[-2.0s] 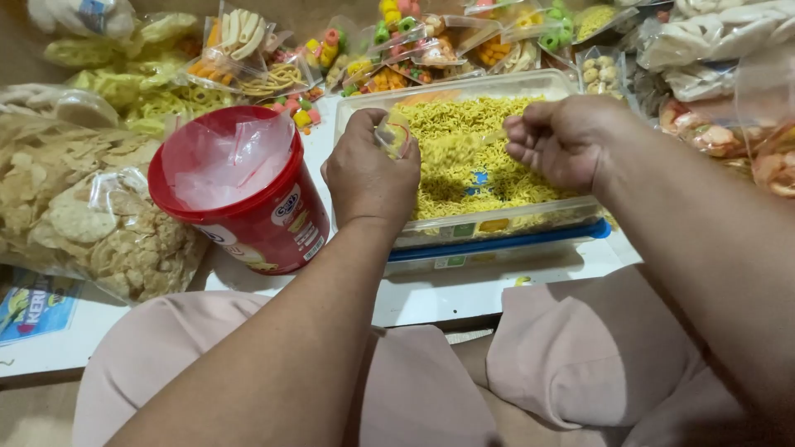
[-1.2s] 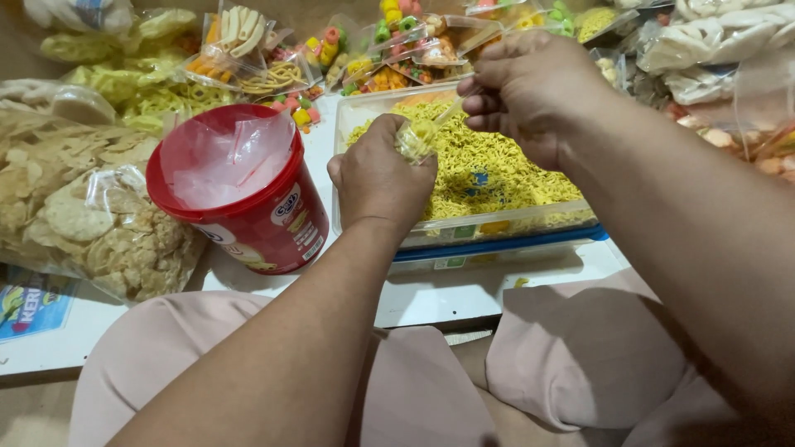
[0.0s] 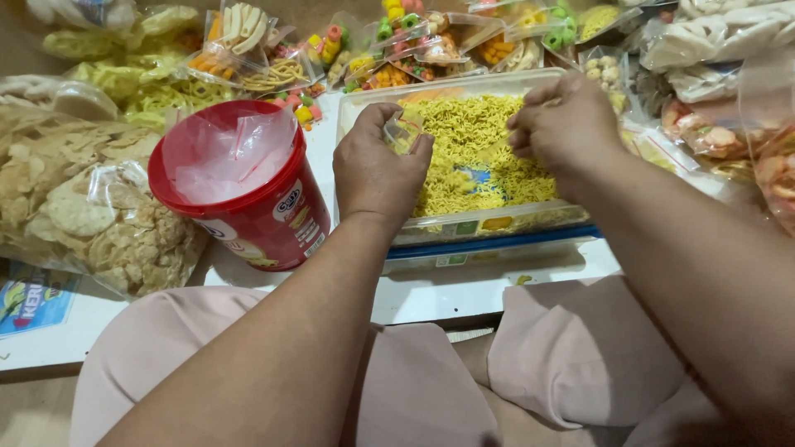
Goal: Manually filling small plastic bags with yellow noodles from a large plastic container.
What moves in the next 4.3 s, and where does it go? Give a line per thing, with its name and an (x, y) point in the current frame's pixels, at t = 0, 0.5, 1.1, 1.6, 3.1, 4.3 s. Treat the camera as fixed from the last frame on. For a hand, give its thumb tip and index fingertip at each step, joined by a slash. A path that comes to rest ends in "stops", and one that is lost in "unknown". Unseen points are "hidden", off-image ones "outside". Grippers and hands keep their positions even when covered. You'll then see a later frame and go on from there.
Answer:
small zip bag of yellow noodles: (402, 133) (397, 134) (403, 138) (405, 138) (431, 154) (437, 166)
clear plastic spoon: (492, 151) (471, 142) (475, 100) (446, 106) hidden hidden
left hand: (423, 143)/(395, 116) (415, 137)/(390, 114) (419, 152)/(393, 120) (423, 158)/(397, 127) (447, 150)/(426, 108) (421, 138)/(428, 136)
right hand: (524, 116)/(529, 105) (534, 123)/(518, 129) (538, 66)/(534, 70) (474, 62)/(489, 44) (463, 151)/(449, 134) (460, 167)/(453, 167)

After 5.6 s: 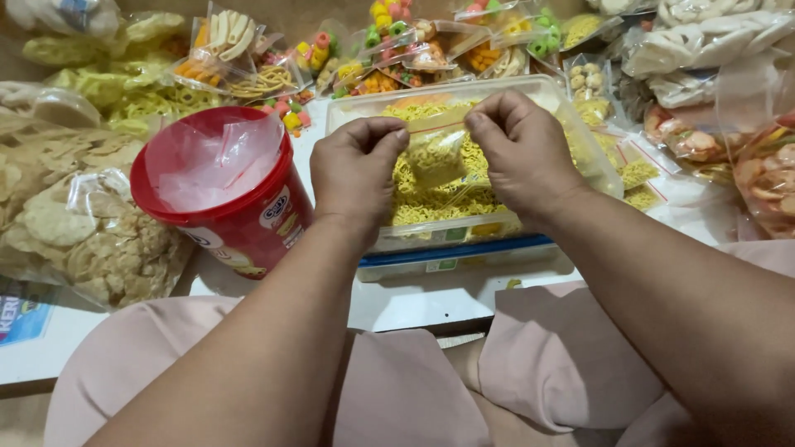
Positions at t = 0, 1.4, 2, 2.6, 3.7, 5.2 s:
small zip bag of yellow noodles: (436, 149) (429, 182) (430, 157) (431, 138) (437, 181) (630, 50)
left hand: (402, 139)/(404, 123) (425, 166)/(427, 157) (441, 167)/(393, 121) (423, 138)/(380, 129) (426, 156)/(424, 157) (403, 136)/(394, 126)
right hand: (477, 122)/(466, 124) (443, 166)/(438, 159) (459, 132)/(452, 129) (434, 153)/(449, 159) (445, 147)/(446, 152) (632, 46)/(624, 59)

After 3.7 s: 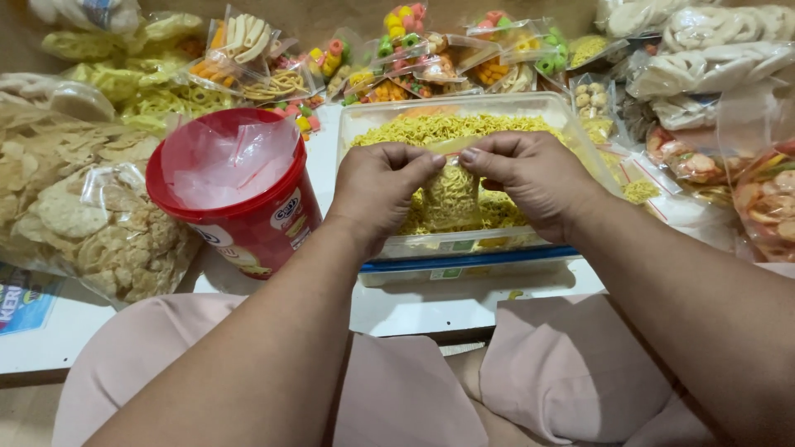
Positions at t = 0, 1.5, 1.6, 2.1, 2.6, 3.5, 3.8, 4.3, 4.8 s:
small zip bag of yellow noodles: (451, 186) (644, 67) (632, 79) hidden hidden hidden hidden hidden hidden
clear plastic pack of empty zip bags: (230, 161) (230, 161) (230, 161) (230, 161) (230, 161) (236, 161) (239, 164) (243, 151) (206, 135)
small clear zip bag with red strip: hidden hidden hidden hidden hidden hidden (306, 170) (313, 176) (359, 185)
left hand: (441, 161)/(439, 162) (420, 141)/(410, 131) (421, 143)/(412, 136) (335, 109)/(339, 102) (296, 148)/(251, 141) (176, 117)/(106, 68) (166, 142)/(153, 128) (255, 177)/(202, 176) (95, 98)/(102, 100)
right hand: (460, 153)/(461, 159) (647, 64)/(638, 75) (652, 67)/(650, 81) (546, 146)/(544, 130) (480, 217)/(445, 214) (475, 224)/(456, 208) (470, 218)/(460, 207) (472, 213)/(462, 202) (473, 197)/(461, 191)

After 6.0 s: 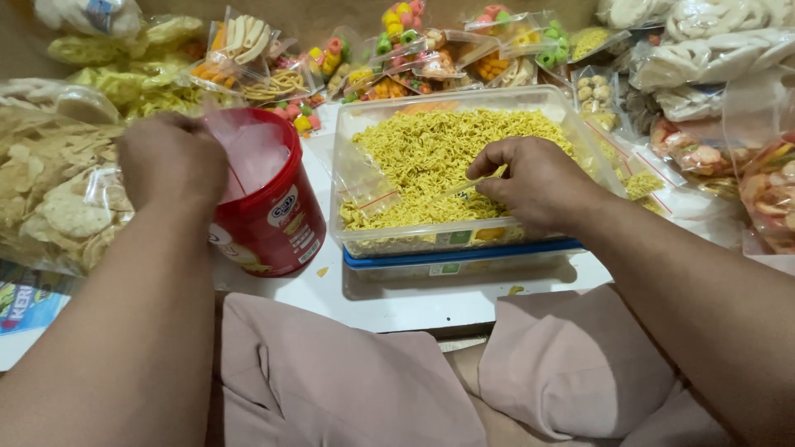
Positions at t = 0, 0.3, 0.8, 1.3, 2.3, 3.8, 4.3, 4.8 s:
clear plastic pack of empty zip bags: (242, 147) (233, 140) (248, 145) (208, 129) (191, 140) (231, 164) stops
left hand: (200, 136)/(205, 138) (171, 108)/(169, 112) (234, 151)/(208, 139) (123, 105)/(144, 121) (34, 72)/(76, 104) (351, 132)/(328, 87) (369, 157)/(289, 88) (330, 156)/(327, 118)
right hand: (482, 191)/(475, 187) (484, 191)/(476, 186) (484, 191)/(478, 186) (484, 191)/(477, 188) (483, 192)/(477, 186) (488, 157)/(491, 163) (485, 159)/(492, 173) (485, 158)/(493, 176)

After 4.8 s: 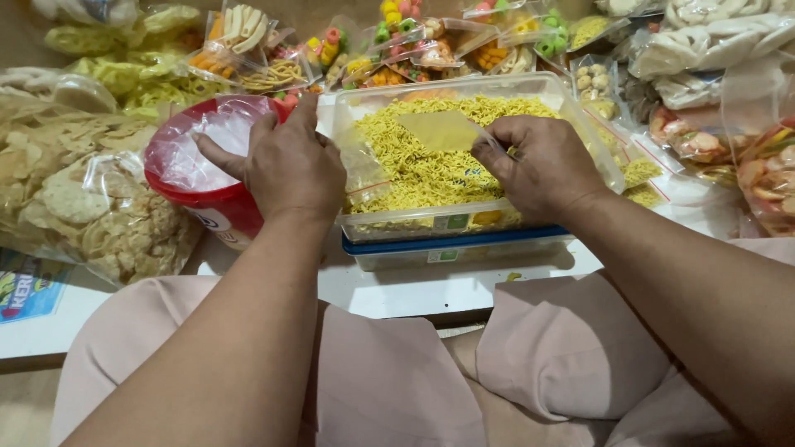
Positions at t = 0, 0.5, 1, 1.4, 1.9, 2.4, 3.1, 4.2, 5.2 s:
clear plastic spoon: hidden hidden hidden hidden hidden hidden (522, 116) (482, 165) (451, 108)
small clear zip bag: (442, 130) (440, 134) (441, 137) (476, 154) (462, 159) (460, 166) (416, 128) (419, 143) (416, 142)
left hand: (322, 144)/(318, 105) (191, 103)/(197, 113) (269, 109)/(217, 102) (476, 153)/(479, 126) (456, 157)/(461, 172) (471, 166)/(451, 165) (430, 147)/(404, 107) (408, 153)/(409, 116) (418, 155)/(398, 118)
right hand: (478, 144)/(486, 163) (476, 151)/(481, 164) (476, 156)/(481, 170) (462, 162)/(474, 169) (475, 165)/(470, 157) (484, 167)/(463, 172) (533, 97)/(530, 90) (485, 134)/(488, 144) (482, 62)/(479, 71)

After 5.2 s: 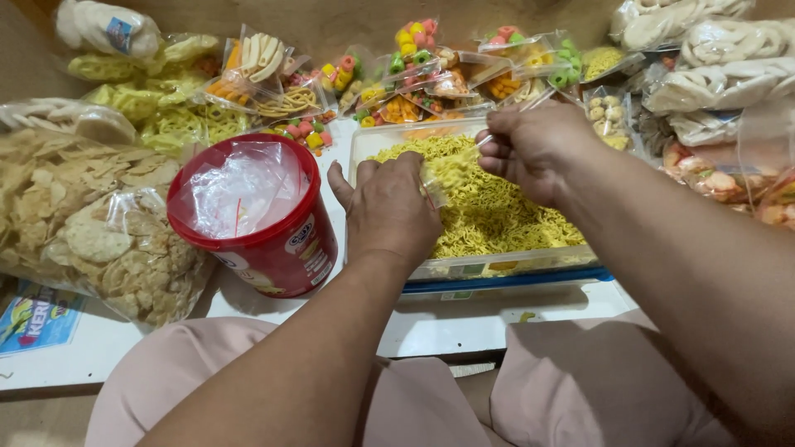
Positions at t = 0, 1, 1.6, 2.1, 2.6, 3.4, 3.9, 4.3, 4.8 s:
clear plastic spoon: (467, 156) (481, 211) (479, 170) (435, 155) (467, 150) (467, 202) (471, 144) (444, 160) (436, 148)
small clear zip bag: (432, 189) (421, 180) (419, 181) (424, 180) (419, 182) (412, 173) stops
left hand: (434, 202)/(414, 165) (430, 193)/(405, 161) (426, 193)/(405, 161) (429, 197)/(406, 161) (425, 197)/(405, 164) (428, 180)/(400, 153) (425, 186)/(403, 158) (429, 195)/(409, 161) (429, 194)/(406, 163)
right hand: (499, 115)/(495, 123) (502, 159)/(499, 165) (534, 118)/(520, 135) (464, 112)/(463, 108) (519, 99)/(526, 86) (508, 172)/(498, 181) (532, 104)/(522, 110) (475, 119)/(474, 117) (466, 119)/(460, 109)

